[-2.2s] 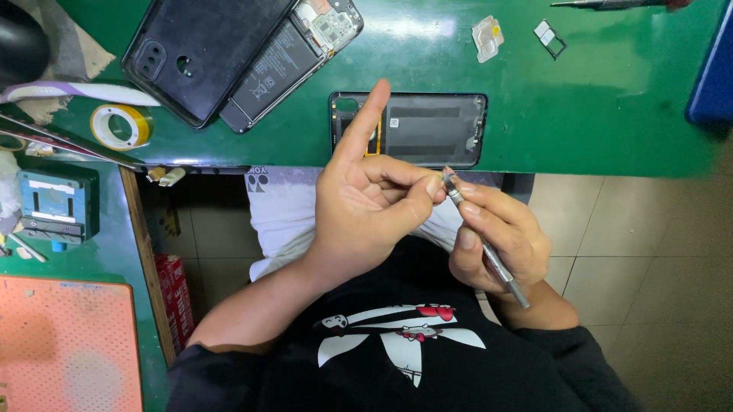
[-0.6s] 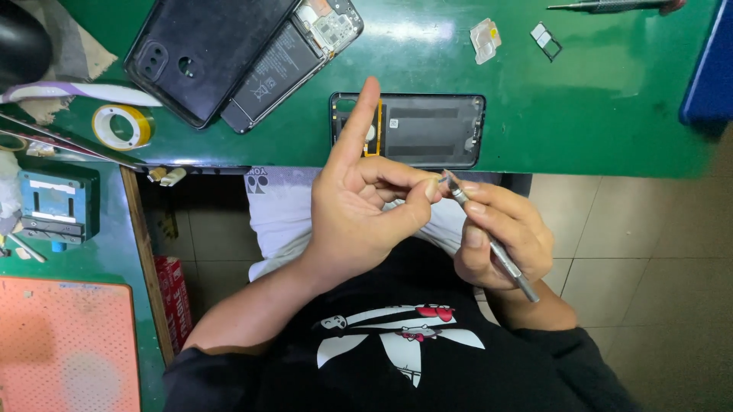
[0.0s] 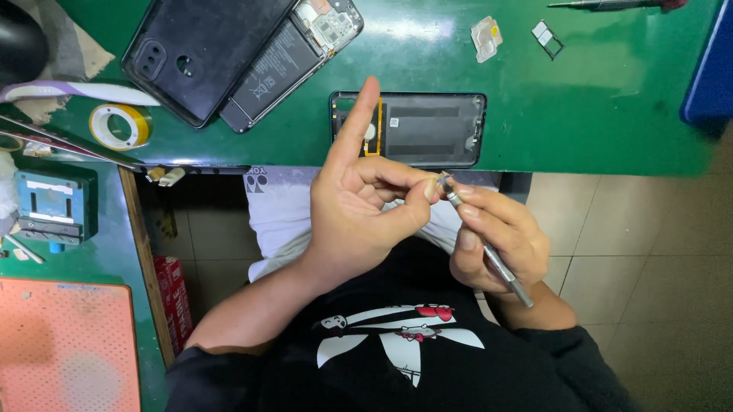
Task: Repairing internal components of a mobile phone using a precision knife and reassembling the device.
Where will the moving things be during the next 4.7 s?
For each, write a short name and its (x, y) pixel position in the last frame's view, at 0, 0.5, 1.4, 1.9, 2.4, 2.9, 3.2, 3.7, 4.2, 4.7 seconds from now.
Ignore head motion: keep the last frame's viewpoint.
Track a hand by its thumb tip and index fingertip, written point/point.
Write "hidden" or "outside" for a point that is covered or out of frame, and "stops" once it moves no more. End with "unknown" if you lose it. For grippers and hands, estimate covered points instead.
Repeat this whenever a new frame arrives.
silver precision knife: (486, 241) (485, 240) (482, 247) (547, 198) (532, 181) (534, 181) (539, 182) (488, 230) stops
small blue side button: (439, 180) (439, 180) (439, 179) (442, 181) (459, 191) (465, 190) (469, 189) (450, 172) (448, 174) (448, 178)
left hand: (436, 192)/(368, 88) (431, 190)/(366, 90) (433, 189)/(373, 90) (440, 193)/(377, 90) (442, 194)/(396, 104) (451, 199)/(410, 97) (453, 202)/(411, 95) (439, 179)/(384, 81) (442, 180)/(391, 84) (441, 184)/(387, 86)
right hand: (470, 231)/(468, 209) (469, 232)/(468, 207) (464, 234)/(460, 213) (553, 238)/(550, 171) (472, 191)/(500, 189) (478, 194)/(501, 190) (478, 194)/(505, 185) (484, 235)/(480, 198) (472, 234)/(472, 201) (479, 237)/(476, 206)

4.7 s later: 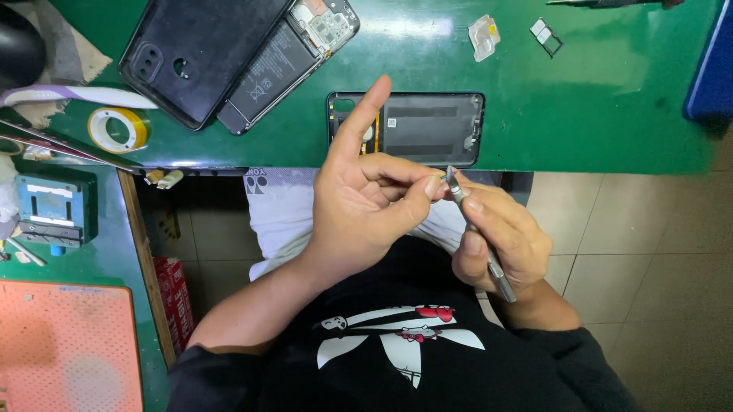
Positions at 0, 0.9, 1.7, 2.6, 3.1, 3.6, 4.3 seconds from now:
silver precision knife: (481, 236) (477, 241) (478, 241) (477, 244) (511, 223) (518, 208) (494, 235)
small blue side button: (443, 179) (441, 186) (440, 182) (439, 188) (447, 194) (456, 205) (448, 188)
left hand: (437, 185)/(382, 87) (437, 195)/(384, 90) (428, 185)/(394, 94) (427, 191)/(398, 100) (432, 194)/(384, 129) (445, 214)/(399, 140) (433, 185)/(365, 120)
right hand: (475, 238)/(472, 206) (472, 244)/(465, 211) (474, 239)/(473, 212) (471, 246)/(469, 216) (521, 241)/(514, 202) (471, 199)/(494, 200) (507, 262)/(498, 212)

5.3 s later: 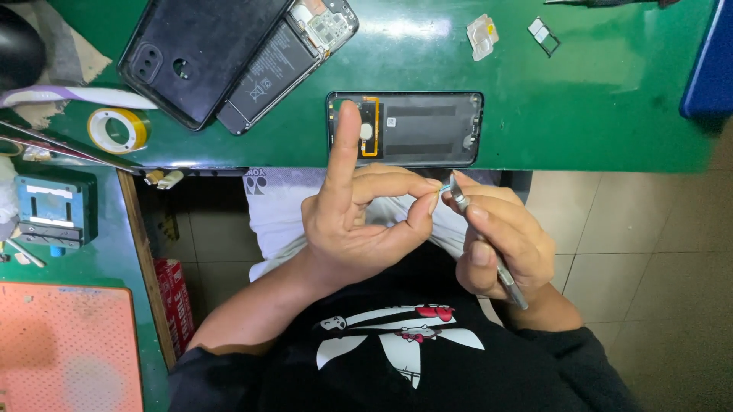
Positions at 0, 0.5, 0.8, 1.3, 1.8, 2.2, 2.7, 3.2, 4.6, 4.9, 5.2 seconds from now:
silver precision knife: (487, 243) (486, 246) (542, 217) (644, 28) (678, 67) (678, 67) (678, 67) hidden (628, 15) (636, 14) (637, 19)
small blue side button: (444, 188) (446, 191) (439, 180) (421, 174) (450, 171) hidden hidden hidden hidden hidden hidden
left hand: (434, 185)/(351, 116) (439, 190)/(355, 114) (425, 188)/(332, 102) (410, 181)/(324, 93) (434, 177)/(385, 87) (468, 193)/(425, 101) (588, 89)/(631, 60) unknown
right hand: (484, 250)/(474, 212) (484, 252)/(473, 216) (538, 227)/(556, 210) (671, 50)/(629, 46) (460, 184)/(475, 159) (599, 130)/(592, 129) (666, 97)/(661, 96) (692, 16)/(689, 45) (641, 17)/(651, 27) (623, 14)/(646, 12) (642, 30)/(652, 26)

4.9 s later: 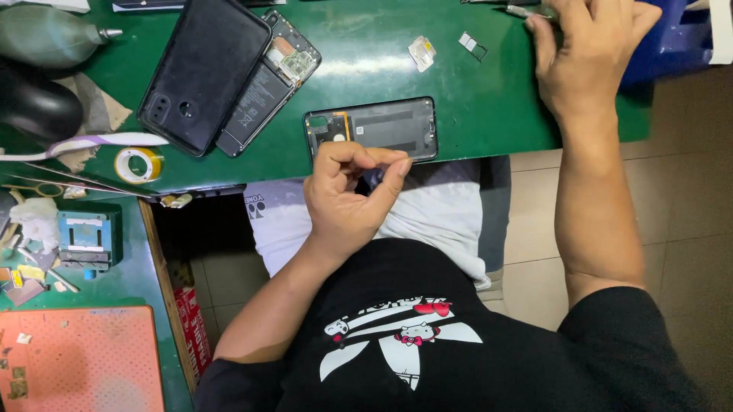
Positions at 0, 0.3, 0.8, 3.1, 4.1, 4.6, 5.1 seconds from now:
silver precision knife: (536, 15) (539, 19) (540, 30) stops
blue phone back cover: (371, 133) (371, 133) (371, 133) (355, 140) (369, 130) (358, 136) (362, 159)
left hand: (402, 164)/(367, 164) (390, 155)/(353, 150) (399, 148)/(365, 143) (372, 166)/(342, 114) (376, 165)/(343, 119) (348, 151)/(264, 77) (358, 151)/(323, 135)
right hand: (534, 18)/(548, 13) (553, 28)/(558, 24) (418, 151)/(422, 147) (381, 129)/(369, 117) (382, 142)/(388, 109) (390, 118)/(389, 122) (388, 160)/(379, 150)

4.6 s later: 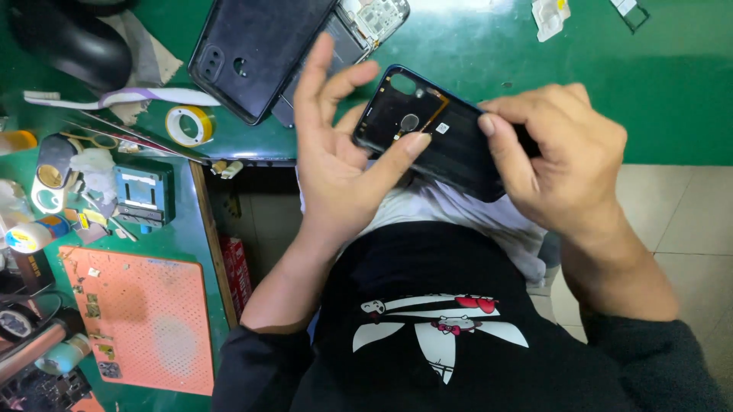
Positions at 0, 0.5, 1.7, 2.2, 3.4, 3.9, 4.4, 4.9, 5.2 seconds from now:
blue phone back cover: (444, 134) (445, 164) (432, 188) (436, 198) (469, 94) (471, 98) (458, 104) (459, 109) (452, 115)
left hand: (429, 158)/(336, 43) (440, 152)/(398, 126) (436, 194)/(396, 170) (420, 208)/(382, 183) (485, 137)/(487, 123) (463, 133)/(467, 132) (453, 133)/(451, 132) (452, 145)/(451, 145) (451, 151)/(448, 147)
right hand: (489, 112)/(485, 116) (476, 168)/(468, 157) (473, 210)/(453, 198) (457, 215)/(462, 207) (495, 159)/(515, 141) (465, 181)/(493, 132) (459, 182)/(481, 136) (460, 187)/(480, 146) (460, 189)/(480, 148)

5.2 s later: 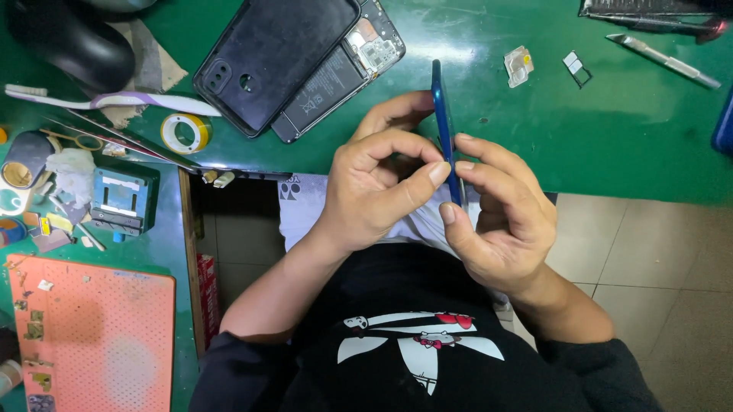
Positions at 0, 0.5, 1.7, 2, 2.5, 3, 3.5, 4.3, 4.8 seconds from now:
blue phone back cover: (447, 137) (449, 140) (628, 111) (629, 111) (630, 113) (475, 122) (464, 90) (457, 94) (438, 107)
black phone case: (276, 56) (276, 56) outside (211, 16) stops
opened phone body with battery: (338, 71) (338, 71) (338, 71) (354, 58) (396, 112) (411, 150) stops
left hand: (442, 168)/(440, 165) (443, 174)/(447, 136) (274, 16)/outside (375, 94)/(337, 7) (401, 159)/(392, 84) (424, 165)/(464, 118) (412, 146)/(452, 135) (417, 114)/(432, 134) (434, 169)/(411, 65)
right hand: (448, 203)/(466, 168) (489, 172)/(501, 140) (670, 132)/(679, 106) (671, 132)/(681, 104) (665, 139)/(678, 110) (502, 151)/(525, 105) (453, 130)/(477, 100) (524, 129)/(495, 98) (536, 124)/(525, 89)

